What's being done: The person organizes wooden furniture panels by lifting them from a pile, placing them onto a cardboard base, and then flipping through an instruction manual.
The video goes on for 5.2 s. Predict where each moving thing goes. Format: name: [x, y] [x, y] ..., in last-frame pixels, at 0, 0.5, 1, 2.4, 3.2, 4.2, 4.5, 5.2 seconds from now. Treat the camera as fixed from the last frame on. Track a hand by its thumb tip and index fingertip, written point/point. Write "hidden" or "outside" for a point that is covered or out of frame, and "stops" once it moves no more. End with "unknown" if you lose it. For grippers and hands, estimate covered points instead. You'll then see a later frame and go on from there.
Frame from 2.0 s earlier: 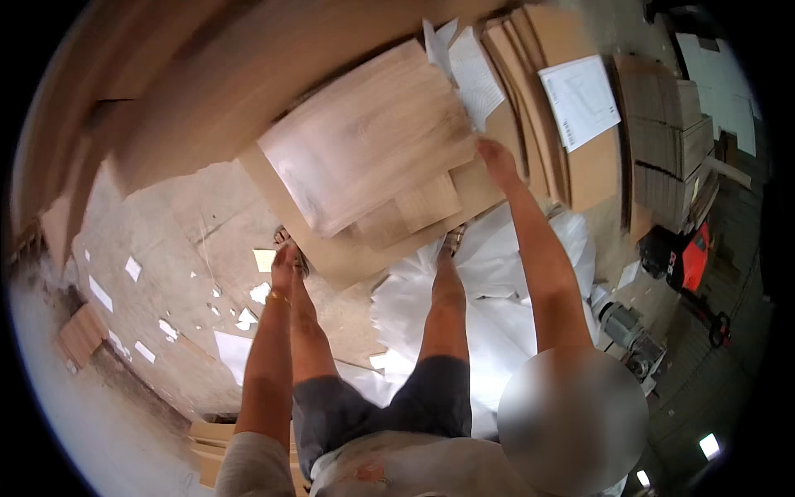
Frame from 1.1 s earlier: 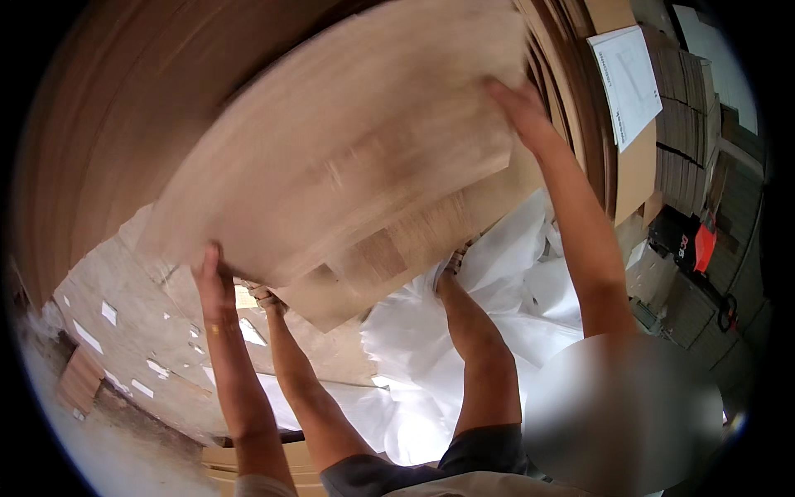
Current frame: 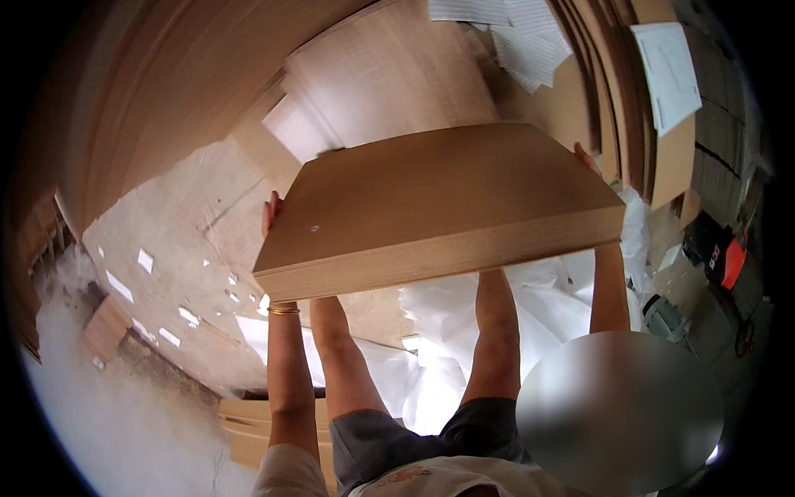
stack of wood-grain panels: [435, 205] [440, 200] [463, 199] [546, 195] [531, 154] [526, 191] [515, 211] [550, 176]
left hand: [292, 231]/[261, 200] [287, 227]/[268, 197] [272, 208]/[270, 183] [530, 105]/[527, 103] [482, 82]/[478, 73] [468, 172]/[458, 170] [454, 218]/[457, 203] [502, 202]/[501, 199]
right hand: [587, 174]/[578, 152] [594, 183]/[583, 152] [580, 165]/[570, 143] [547, 255]/[549, 255] [567, 232]/[567, 227] [594, 245]/[595, 241] [583, 253]/[585, 251] [571, 255]/[575, 254]

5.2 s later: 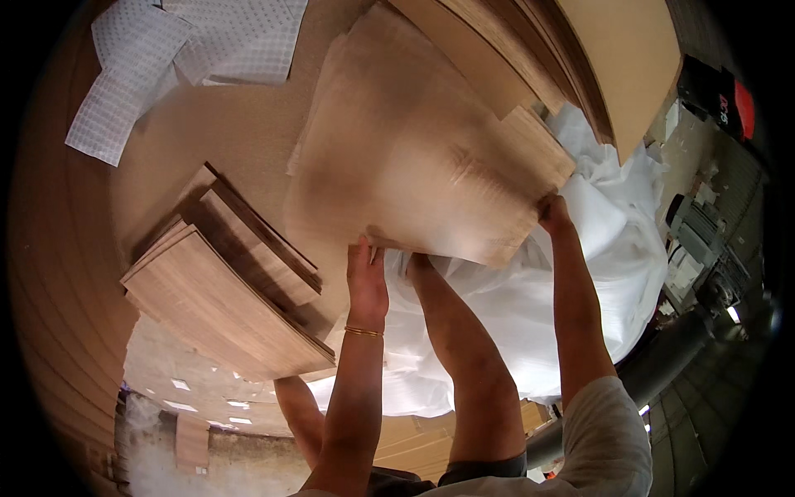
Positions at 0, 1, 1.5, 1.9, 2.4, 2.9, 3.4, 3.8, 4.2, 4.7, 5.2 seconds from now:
stack of wood-grain panels: [422, 155] [311, 88] [299, 101] [322, 118] [278, 155] [278, 155] [278, 155] hidden hidden hidden hidden
stack of wood-grain panels: [217, 304] [217, 304] [217, 304] [217, 304] [201, 322] [234, 290] [270, 303] [364, 183] [355, 147] [326, 140] [324, 126]
left hand: [363, 243]/[367, 233] [206, 131]/[221, 130] [336, 209]/[331, 201] [395, 226]/[392, 222] [300, 387]/[323, 377] [275, 373]/[292, 340] [189, 384]/[190, 355] [200, 101]/[199, 111] [171, 64]/[176, 65] [149, 120]/[164, 117] [134, 104]/[152, 109]
right hand: [541, 202]/[546, 200] [470, 128]/[465, 128] [474, 153]/[463, 162] [506, 157]/[486, 155] [176, 246]/[170, 184] [163, 273]/[174, 226] [380, 281]/[402, 243] [473, 247]/[464, 241] [472, 237]/[458, 216] [476, 205]/[463, 191] [477, 194]/[463, 179]

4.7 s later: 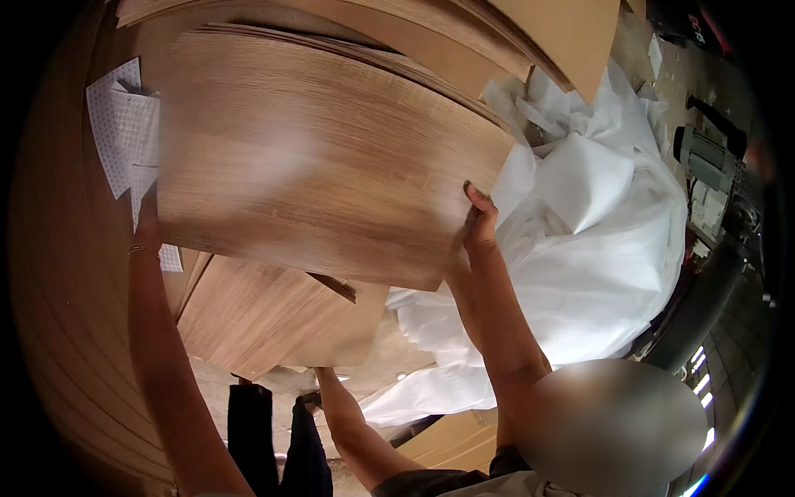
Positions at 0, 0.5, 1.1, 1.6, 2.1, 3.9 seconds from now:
stack of wood-grain panels: [323, 162] [311, 150] [291, 152] [400, 142] [319, 156] [293, 230]
left hand: [160, 180]/[173, 175] [143, 169]/[160, 170] [136, 194]/[139, 188] [348, 247]/[358, 235] [355, 255]/[360, 244] [279, 338]/[276, 322]
right hand: [475, 186]/[461, 176] [472, 175]/[457, 166] [427, 169]/[416, 161] [450, 96]/[461, 89] [446, 95]/[449, 98] [356, 156]/[356, 137]

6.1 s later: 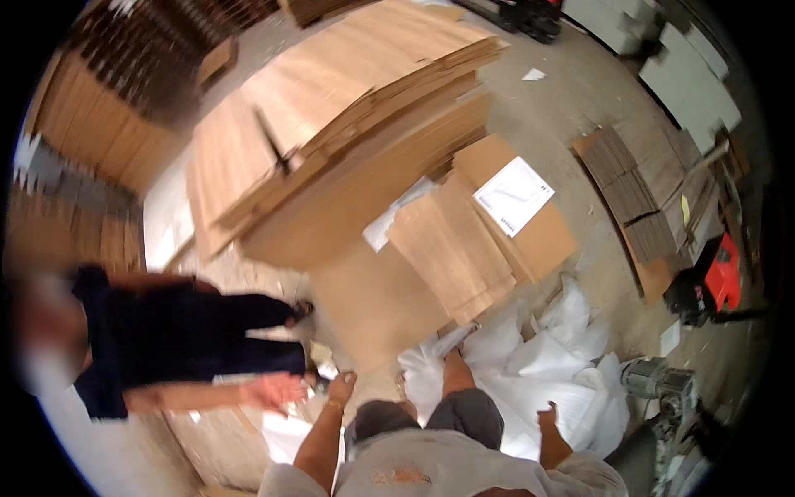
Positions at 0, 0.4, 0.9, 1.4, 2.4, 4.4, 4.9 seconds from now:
left hand: [356, 375]/[350, 372] [367, 422]/[365, 413] [165, 471]/[144, 437] [396, 446]/[402, 424] [377, 391]/[377, 371] [484, 49]/[471, 44] [456, 45]/[438, 44]
right hand: [548, 404]/[545, 404] [449, 379]/[450, 371] [389, 370]/[389, 353] [369, 318]/[363, 275] [526, 390]/[528, 388] [579, 80]/[576, 84] [517, 39]/[513, 43]

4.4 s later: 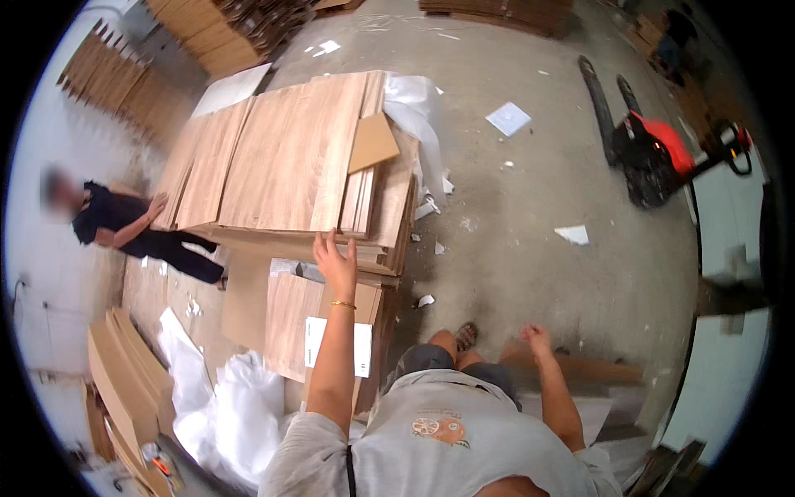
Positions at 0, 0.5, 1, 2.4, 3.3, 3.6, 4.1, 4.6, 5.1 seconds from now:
small brown cardboard piece: [371, 143] [371, 143] [371, 143] [371, 143] [371, 143] [371, 143] [371, 143] [371, 143] [388, 145]
left hand: [351, 242]/[333, 231] [353, 207]/[333, 196] [335, 237]/[317, 232] [341, 240]/[322, 249] [323, 236]/[315, 242] [328, 234]/[323, 241] [323, 229]/[313, 237] [327, 239]/[319, 252] [347, 235]/[331, 263]
right hand: [526, 328]/[523, 326] [492, 226]/[490, 225] outside [366, 100]/[365, 90] [380, 101]/[383, 86] [372, 101]/[373, 86] [362, 99]/[363, 86] [363, 100]/[365, 88] [409, 142]/[406, 139]

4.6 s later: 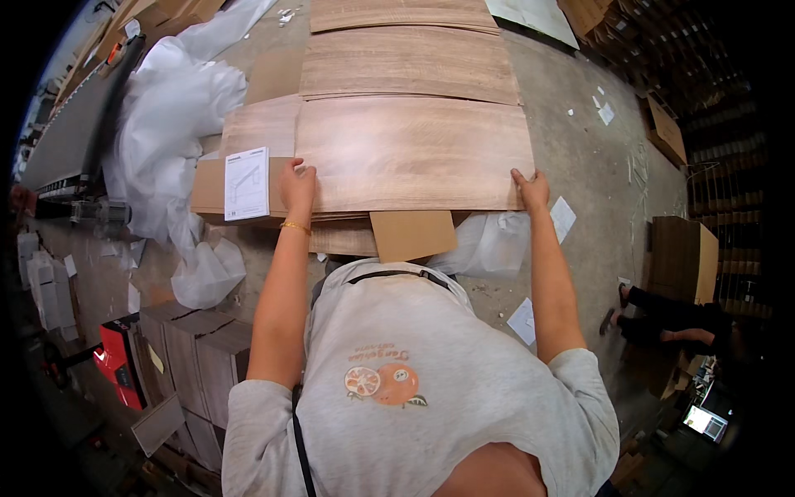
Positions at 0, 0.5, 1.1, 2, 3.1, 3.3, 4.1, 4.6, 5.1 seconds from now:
stack of long wood-grain panels: [412, 155] [414, 157] [408, 150] [410, 141] [417, 159] [410, 159] [408, 176] [415, 152] [414, 152]
small brown cardboard piece: [412, 235] [411, 235] [465, 270] [458, 87] [428, 37] stops
left hand: [312, 170]/[301, 163] [321, 191]/[293, 178] [327, 182]/[304, 170] [350, 232]/[345, 226] [298, 237]/[286, 229] [305, 208]/[291, 193] [300, 241]/[283, 223] [318, 210]/[304, 195] [322, 192]/[298, 181]
right hand: [513, 172]/[534, 172] [445, 244]/[455, 236] [515, 277]/[514, 276] [505, 132]/[487, 131] [502, 159]/[531, 152] [511, 185]/[534, 180] [513, 212]/[543, 208] [527, 194]/[544, 184] [521, 176]/[541, 178]

